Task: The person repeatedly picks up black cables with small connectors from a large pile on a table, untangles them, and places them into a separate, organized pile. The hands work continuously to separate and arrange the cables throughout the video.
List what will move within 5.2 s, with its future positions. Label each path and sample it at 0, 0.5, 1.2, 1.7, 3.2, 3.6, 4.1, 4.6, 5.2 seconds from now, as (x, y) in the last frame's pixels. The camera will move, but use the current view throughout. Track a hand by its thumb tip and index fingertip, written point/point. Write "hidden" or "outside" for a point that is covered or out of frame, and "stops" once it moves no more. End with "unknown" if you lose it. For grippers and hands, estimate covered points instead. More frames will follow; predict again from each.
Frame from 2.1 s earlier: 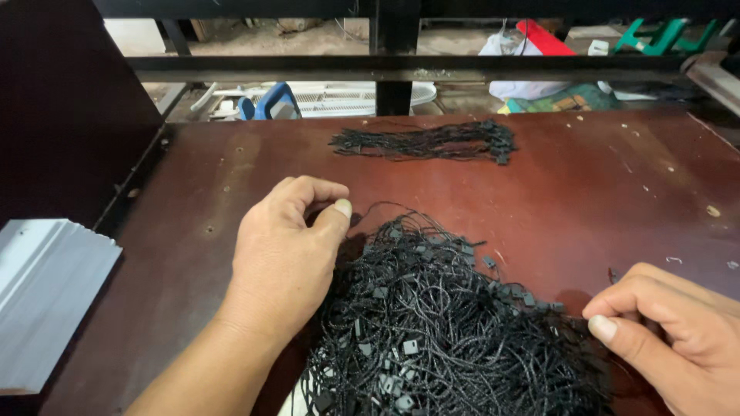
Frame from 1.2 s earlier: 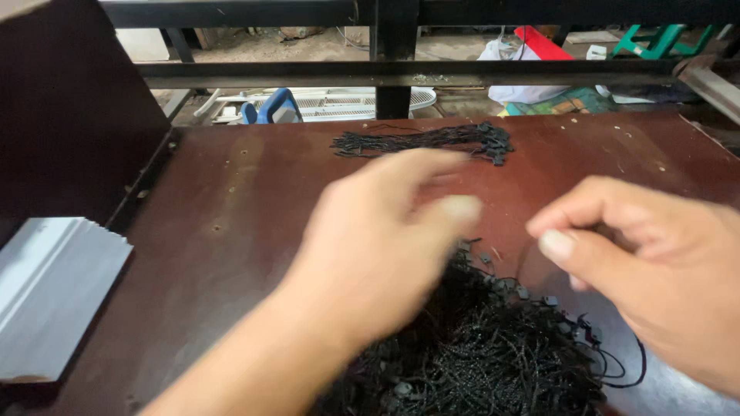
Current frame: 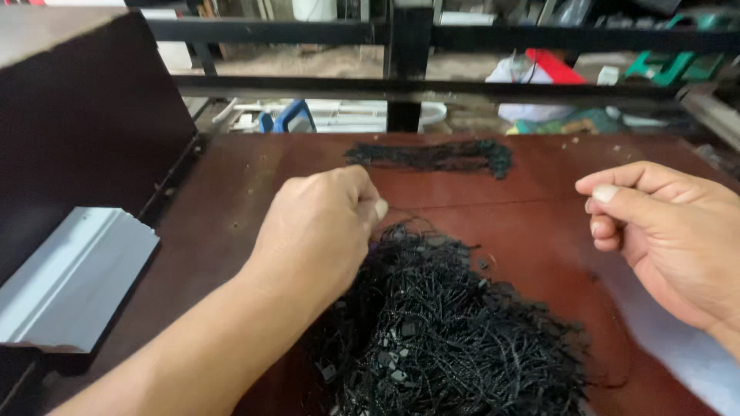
black cord with small connector: (486, 203) (469, 173) (446, 142) (444, 145) hidden hidden hidden hidden hidden
black cord with small connector: hidden hidden hidden hidden hidden (530, 307) (502, 187) (487, 173) (452, 202)
left hand: (371, 201)/(371, 226) (385, 173)/(372, 191) (373, 145)/(372, 149) (370, 143)/(371, 149) (354, 198)/(358, 201) (351, 196)/(358, 198) (522, 190)/(516, 203) (424, 185)/(427, 201) (368, 203)/(365, 213)
right hand: (594, 195)/(582, 191) (558, 161)/(550, 164) (517, 133)/(519, 134) (510, 136)/(509, 139) (554, 316)/(530, 305) (551, 276)/(557, 291) (513, 158)/(516, 145) (571, 162)/(572, 153) (541, 203)/(534, 204)

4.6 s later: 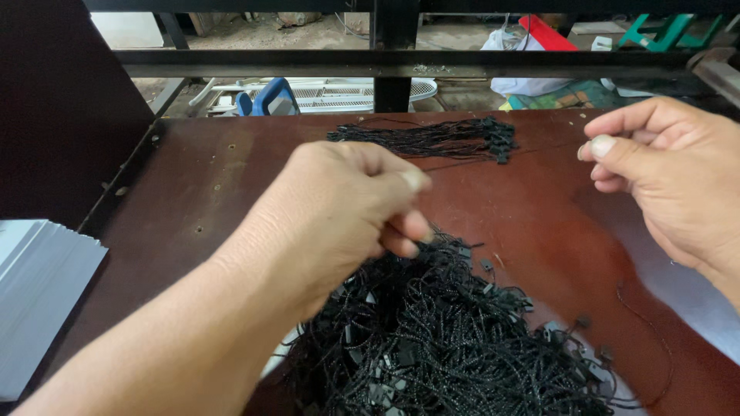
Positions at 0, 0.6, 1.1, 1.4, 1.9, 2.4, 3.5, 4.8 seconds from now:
black cord with small connector: (497, 157) (452, 191) (453, 192) (452, 186) (446, 162) (439, 123) hidden hidden
left hand: (423, 176)/(427, 197) (355, 195)/(352, 207) (348, 195)/(351, 206) (353, 187)/(350, 201) (348, 160)/(360, 172) (354, 119)/(357, 124) (363, 197)/(369, 201) (367, 203)/(374, 208)
right hand: (592, 142)/(593, 130) (556, 189)/(546, 190) (557, 193)/(548, 192) (552, 187)/(545, 177) (544, 157)/(536, 164) (522, 123)/(518, 123) (521, 291)/(508, 295) (552, 251)/(554, 239)

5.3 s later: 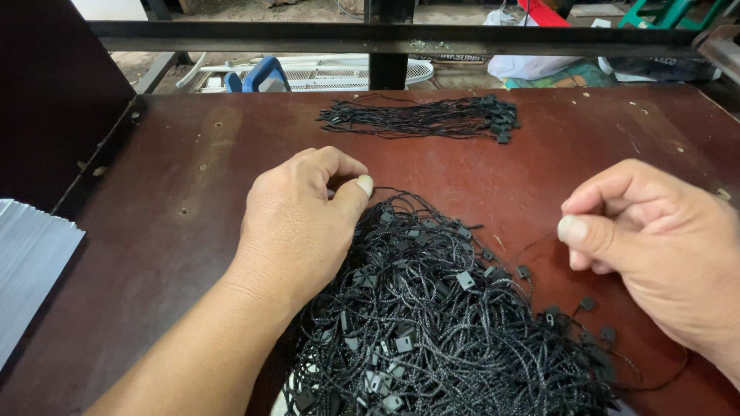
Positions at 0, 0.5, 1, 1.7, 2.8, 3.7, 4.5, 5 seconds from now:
black cord with small connector: (526, 248) (532, 258) (543, 263) (526, 253) (517, 188) (456, 154) (443, 102) (438, 108)
left hand: (359, 182)/(367, 188) (358, 184)/(366, 187) (359, 183)/(365, 188) (417, 208)/(418, 212) (481, 241)/(460, 262) (351, 152)/(349, 173) (358, 96)/(358, 104) (355, 102)/(359, 109)
right hand: (561, 227)/(569, 212) (577, 206)/(570, 208) (570, 224)/(562, 205) (557, 224)/(558, 211) (573, 130)/(563, 122) (558, 151)/(558, 157) (526, 95)/(524, 97) (515, 97)/(511, 97)

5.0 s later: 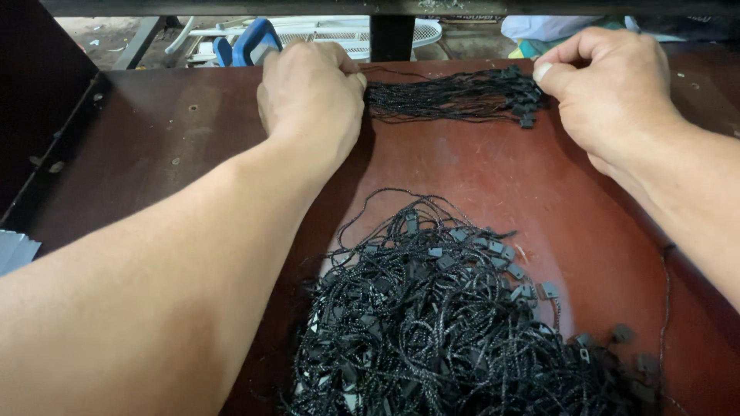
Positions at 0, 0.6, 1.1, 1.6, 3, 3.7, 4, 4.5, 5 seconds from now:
black cord with small connector: hidden hidden hidden (535, 307) (543, 208) (479, 128) (461, 84) (448, 82) hidden
left hand: (353, 77)/(357, 86) (305, 121)/(316, 114) (309, 132)/(323, 127) (449, 214)/(454, 202) (577, 261)/(545, 298) (352, 137)/(350, 156) (329, 90)/(339, 102) (340, 83)/(341, 86) (316, 95)/(319, 89)
right hand: (544, 69)/(538, 69) (553, 319)/(533, 303) (568, 283)/(534, 274) (555, 283)/(569, 302) (572, 123)/(581, 115) (609, 108)/(614, 111) (578, 82)/(575, 88) (553, 69)/(550, 70) (593, 67)/(584, 53)

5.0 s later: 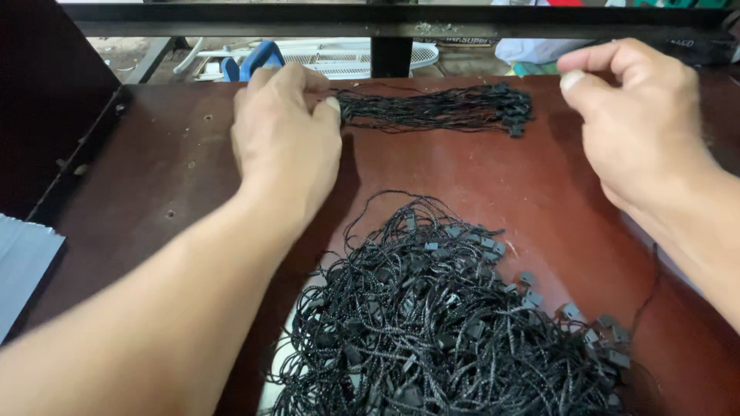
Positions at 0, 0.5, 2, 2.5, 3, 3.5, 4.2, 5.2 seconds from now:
black cord with small connector: hidden hidden (526, 267) (560, 242) (564, 177) (468, 160) (455, 131) (434, 99)
left hand: (321, 105)/(324, 99) (394, 195)/(404, 208) (400, 158)/(412, 177) (599, 277)/(574, 231) (529, 202)/(499, 240) (340, 158)/(326, 194) (345, 131)/(343, 141) (320, 95)/(317, 98)
right hand: (572, 81)/(564, 69) (511, 261)/(484, 243) (556, 214)/(552, 213) (582, 193)/(597, 183) (645, 140)/(648, 140) (599, 164)/(611, 150) (578, 124)/(566, 127) (556, 96)/(545, 85)

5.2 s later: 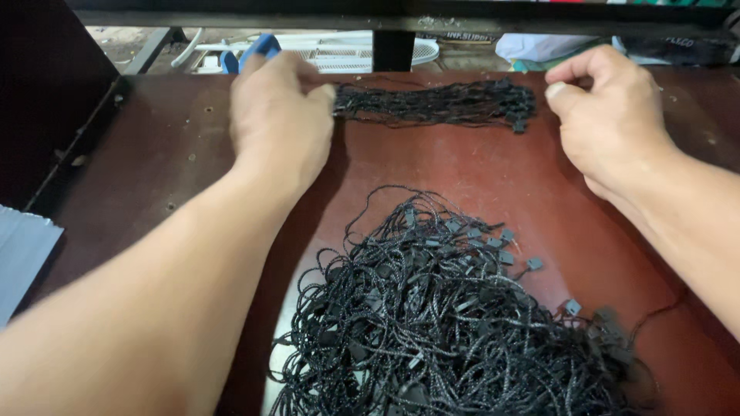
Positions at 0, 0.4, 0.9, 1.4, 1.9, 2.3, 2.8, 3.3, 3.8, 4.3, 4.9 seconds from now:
black cord with small connector: hidden hidden hidden hidden (517, 239) (537, 219) (572, 225) (528, 143) (467, 169) (453, 119) (442, 97)
left hand: (324, 87)/(321, 90) (318, 122)/(317, 120) (457, 226)/(449, 223) (442, 219)/(443, 222) (444, 206)/(442, 209) (569, 241)/(561, 245) (541, 272)/(512, 295) (466, 146)/(467, 168) (346, 178)/(344, 199) (328, 117)/(350, 128) (341, 92)/(345, 95)
right hand: (561, 92)/(551, 80) (514, 211)/(494, 207) (520, 248)/(503, 242) (526, 276)/(511, 262) (543, 230)/(517, 231) (547, 199)/(545, 175) (588, 162)/(580, 143) (606, 151)/(602, 139) (596, 158)/(580, 147) (566, 117)/(558, 123) (541, 88)/(536, 87)

